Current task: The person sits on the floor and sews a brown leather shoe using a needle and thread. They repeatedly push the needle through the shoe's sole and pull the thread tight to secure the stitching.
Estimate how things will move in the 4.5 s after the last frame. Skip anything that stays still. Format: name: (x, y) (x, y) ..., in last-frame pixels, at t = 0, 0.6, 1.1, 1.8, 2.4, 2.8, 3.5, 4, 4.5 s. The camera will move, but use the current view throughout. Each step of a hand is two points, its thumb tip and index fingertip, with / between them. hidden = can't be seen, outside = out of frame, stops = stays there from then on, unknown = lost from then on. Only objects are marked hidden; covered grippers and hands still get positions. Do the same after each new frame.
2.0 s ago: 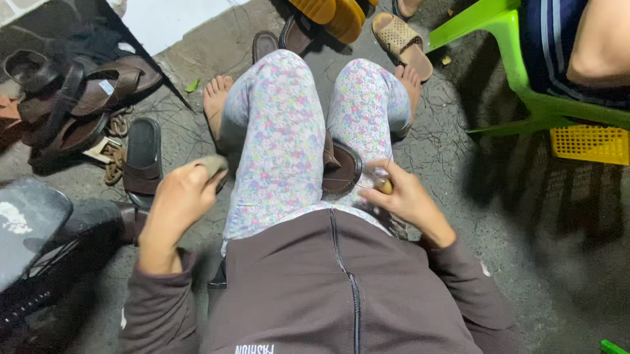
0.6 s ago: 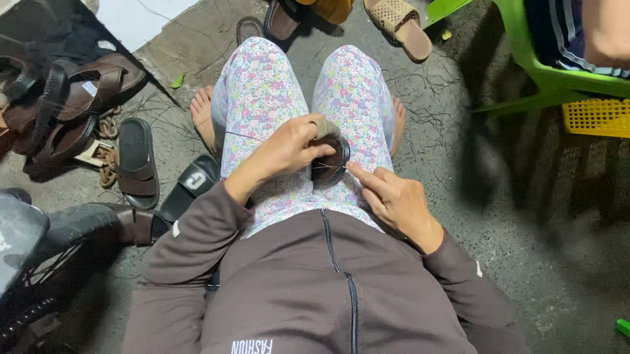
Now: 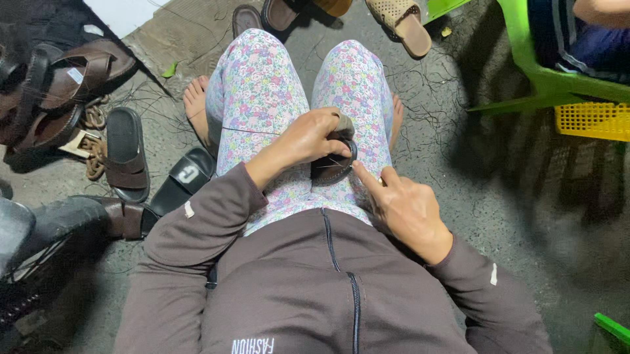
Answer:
brown leather sandal: (332, 165) (331, 162) (331, 161) (332, 144) (336, 156) (338, 157) (333, 152) stops
wooden-handled sewing awl: (371, 182) (363, 176) (362, 176) (361, 174) (370, 179) (402, 195) (369, 190) (594, 189) (375, 172)
black sewing thread: (254, 132) (252, 130) (243, 137) (242, 170) (245, 164) (246, 151) (259, 152) stops
left hand: (352, 156)/(330, 140) (352, 154)/(335, 134) (345, 144)/(330, 140) (341, 166)/(344, 160) (346, 165)/(345, 150) (327, 152)/(332, 147) (335, 174)/(333, 179) (319, 161)/(321, 166) (332, 173)/(336, 170)
right hand: (376, 187)/(356, 169) (364, 179)/(349, 166) (363, 174)/(350, 164) (363, 176)/(348, 163) (376, 192)/(352, 169) (387, 203)/(381, 178) (364, 190)/(356, 179) (626, 178)/(612, 166) (355, 177)/(361, 160)

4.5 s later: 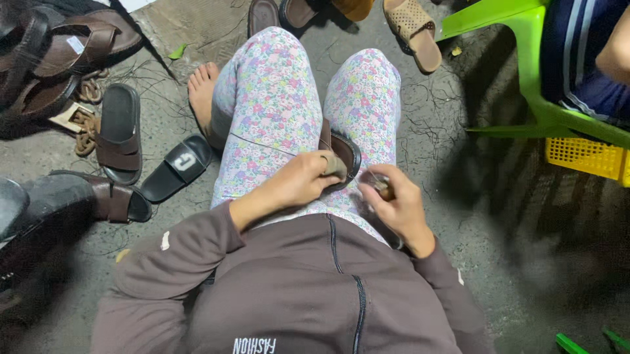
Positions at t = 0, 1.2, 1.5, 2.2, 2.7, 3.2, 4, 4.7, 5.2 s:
brown leather sandal: (344, 156) (344, 156) (344, 156) (338, 167) (337, 170) (336, 168) (342, 155) (347, 163) (341, 164)
wooden-handled sewing awl: (382, 185) (442, 184) (437, 191) (377, 184) (376, 182) (372, 180) (373, 196) (414, 215) (393, 212)
black sewing thread: (269, 147) (284, 137) (281, 123) (256, 123) (261, 127) (264, 127) (255, 164) (262, 159) (274, 154)
left hand: (339, 180)/(344, 178) (255, 65)/(258, 69) (183, 32)/(195, 44) (354, 156)/(345, 141) (361, 155)/(338, 148) (362, 159)/(343, 143) (352, 187)/(357, 187) (360, 176)/(351, 172) (341, 195)/(338, 196)
right hand: (362, 187)/(369, 171) (431, 183)/(422, 164) (441, 178)/(427, 154) (375, 189)/(362, 172) (385, 187)/(364, 173) (371, 185)/(360, 175) (372, 194)/(361, 186) (421, 223)/(396, 202) (370, 207)/(369, 201)

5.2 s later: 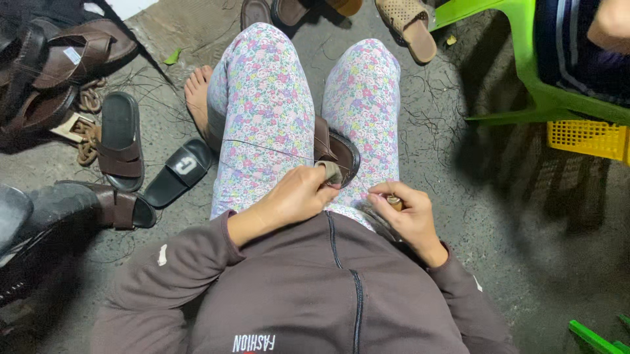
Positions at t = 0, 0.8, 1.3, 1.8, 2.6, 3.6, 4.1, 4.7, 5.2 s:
wooden-handled sewing awl: (393, 202) (373, 196) (374, 201) (619, 249) (376, 178) (433, 183) (377, 181) (376, 180) (373, 179)
black sewing thread: (271, 149) (271, 148) (270, 148) (271, 151) (330, 152) (277, 140) (232, 127) (248, 139) (250, 141)
left hand: (339, 187)/(337, 189) (342, 182)/(336, 189) (338, 176)/(335, 183) (335, 169)/(339, 158) (306, 101)/(311, 103) (151, 4)/(161, 13) (322, 123)/(323, 119) (352, 157)/(333, 149) (354, 154)/(337, 148)
right hand: (369, 197)/(368, 191) (361, 188)/(353, 184) (362, 195)/(352, 188) (605, 249)/(622, 239) (354, 180)/(354, 176) (425, 182)/(417, 159) (372, 184)/(361, 169) (384, 185)/(362, 168) (368, 181)/(360, 174)

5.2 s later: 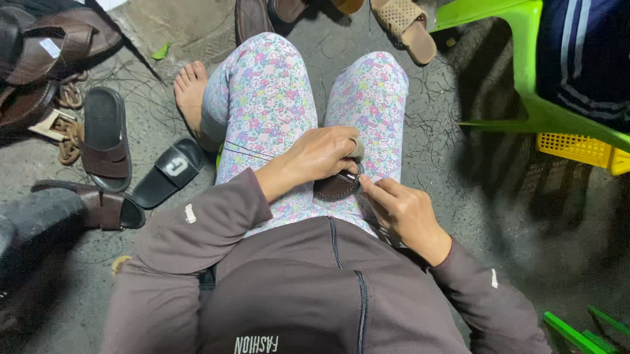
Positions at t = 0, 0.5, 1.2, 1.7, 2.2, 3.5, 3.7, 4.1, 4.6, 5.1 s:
wooden-handled sewing awl: (376, 194) (373, 212) (408, 217) (405, 214) (388, 237) (382, 194) (383, 195) (381, 193) (463, 207) (386, 206)
black sewing thread: (250, 152) (235, 192) (252, 190) (273, 176) (266, 183) (248, 176) (346, 166) (270, 112) (286, 176) (330, 189)
left hand: (358, 167)/(340, 161) (343, 218)/(345, 219) (354, 197)/(351, 177) (322, 205)/(318, 204) (351, 207)/(340, 210) (344, 192)/(350, 180) (346, 86)/(346, 91) (371, 64)/(375, 78) (175, 36)/(203, 57) (287, 141)/(288, 141)
right hand: (371, 196)/(364, 189) (372, 215)/(361, 203) (411, 228)/(392, 205) (380, 212)/(385, 197) (370, 240)/(365, 225) (364, 194)/(367, 194) (360, 202)/(359, 197) (355, 203)/(355, 197) (483, 198)/(445, 179) (384, 212)/(370, 190)

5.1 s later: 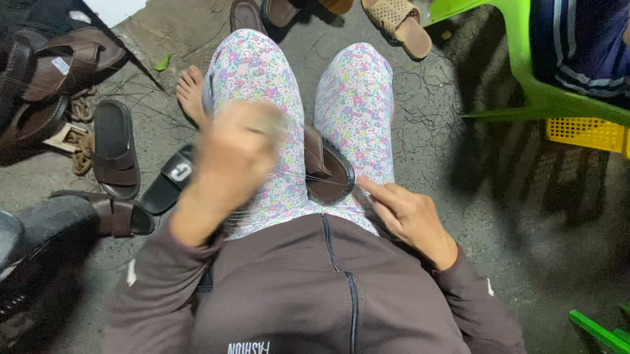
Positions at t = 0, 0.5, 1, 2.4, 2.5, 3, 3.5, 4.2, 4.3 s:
brown leather sandal: (329, 169) (330, 182) (331, 182) (321, 163) (321, 163) (321, 159) (333, 167) (323, 165) (323, 165)
wooden-handled sewing awl: (378, 196) (373, 195) (376, 191) (356, 201) (356, 201) (356, 202) (397, 220) (362, 223) (365, 222)
black sewing thread: (315, 177) (235, 163) (237, 168) (238, 181) (237, 184) (243, 183) (248, 179) (257, 170) (254, 170)
left hand: (270, 132)/(272, 132) (343, 177)/(327, 169) (343, 172)/(333, 168) (309, 198)/(304, 200) (320, 208)/(320, 205) (325, 189)/(327, 177) (336, 171)/(333, 165) (341, 202)/(321, 201) (334, 199)/(320, 203)
right hand: (377, 202)/(361, 180) (375, 198)/(357, 183) (381, 198)/(360, 182) (355, 198)/(340, 191) (355, 198)/(341, 190) (355, 198)/(340, 192) (398, 226)/(380, 205) (339, 230)/(339, 220) (345, 223)/(345, 213)

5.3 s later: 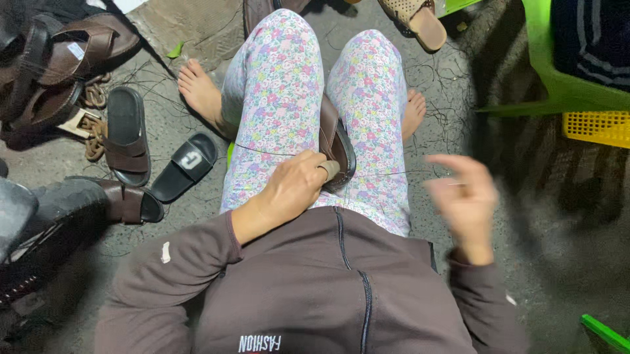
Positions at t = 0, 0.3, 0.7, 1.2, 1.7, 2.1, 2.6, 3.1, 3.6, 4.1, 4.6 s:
wooden-handled sewing awl: (458, 186) (379, 175) (378, 174) (410, 169) (374, 185) (377, 183) (370, 179) (373, 185) (373, 183) (418, 205) (385, 204)
black sewing thread: (267, 152) (252, 146) (287, 102) (268, 136) (242, 131) (264, 145) (264, 144) (259, 158) (259, 157) (261, 152) (271, 150)
left hand: (323, 179)/(319, 183) (341, 154)/(349, 147) (387, 65)/(387, 75) (345, 172)/(348, 185) (320, 155)/(321, 130) (351, 189)/(350, 151) (353, 185)/(348, 153) (336, 196)/(339, 196) (339, 179)/(342, 164) (332, 153)/(343, 156) (354, 183)/(343, 190)
right hand: (423, 183)/(433, 163) (361, 176)/(361, 172) (354, 182)/(355, 179) (399, 170)/(392, 150) (375, 192)/(360, 172) (381, 190)/(362, 172) (366, 181)/(355, 173) (367, 185)/(356, 176) (372, 179)/(358, 172) (397, 210)/(391, 187) (358, 206)/(357, 201)

